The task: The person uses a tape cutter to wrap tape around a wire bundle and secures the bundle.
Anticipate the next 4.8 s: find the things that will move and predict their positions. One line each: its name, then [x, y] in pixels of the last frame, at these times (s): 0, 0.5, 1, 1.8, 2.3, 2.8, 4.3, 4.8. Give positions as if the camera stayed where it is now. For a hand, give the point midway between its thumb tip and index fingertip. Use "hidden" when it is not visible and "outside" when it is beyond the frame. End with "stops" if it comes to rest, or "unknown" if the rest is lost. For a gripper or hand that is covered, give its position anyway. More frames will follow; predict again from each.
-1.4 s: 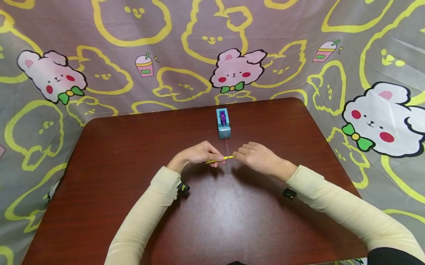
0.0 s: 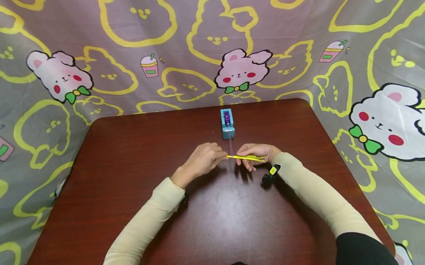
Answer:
left hand: [226, 160] [227, 160] [228, 159] [227, 159] [226, 159] [228, 156] [226, 153] [224, 148]

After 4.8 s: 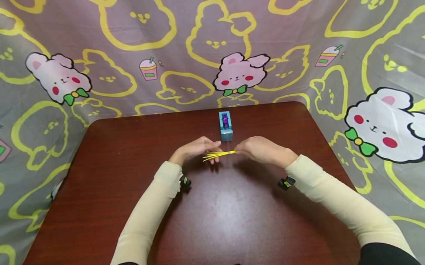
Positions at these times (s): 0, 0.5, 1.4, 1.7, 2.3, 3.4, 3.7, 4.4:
right hand: [237, 156] [238, 152] [236, 148] [234, 154] [237, 156] [239, 149] [240, 149] [236, 149]

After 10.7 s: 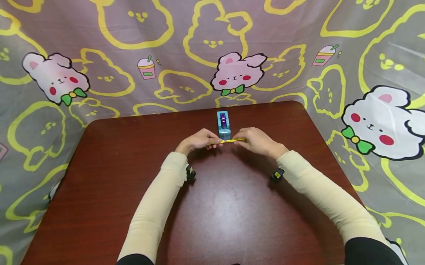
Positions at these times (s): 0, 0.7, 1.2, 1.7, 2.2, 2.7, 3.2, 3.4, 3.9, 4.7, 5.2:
right hand: [234, 143] [234, 134] [233, 143] [234, 144] [234, 142] [234, 141] [233, 140] [232, 140] [232, 135] [231, 140] [231, 138]

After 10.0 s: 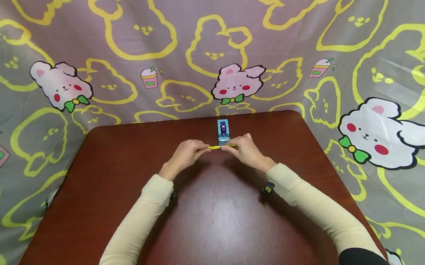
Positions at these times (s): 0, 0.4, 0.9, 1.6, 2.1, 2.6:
yellow wire bundle: [220, 146] [220, 148] [218, 147] [218, 150] [215, 150] [212, 150]
left hand: [210, 150] [210, 152] [209, 151] [209, 152] [204, 153] [200, 153]

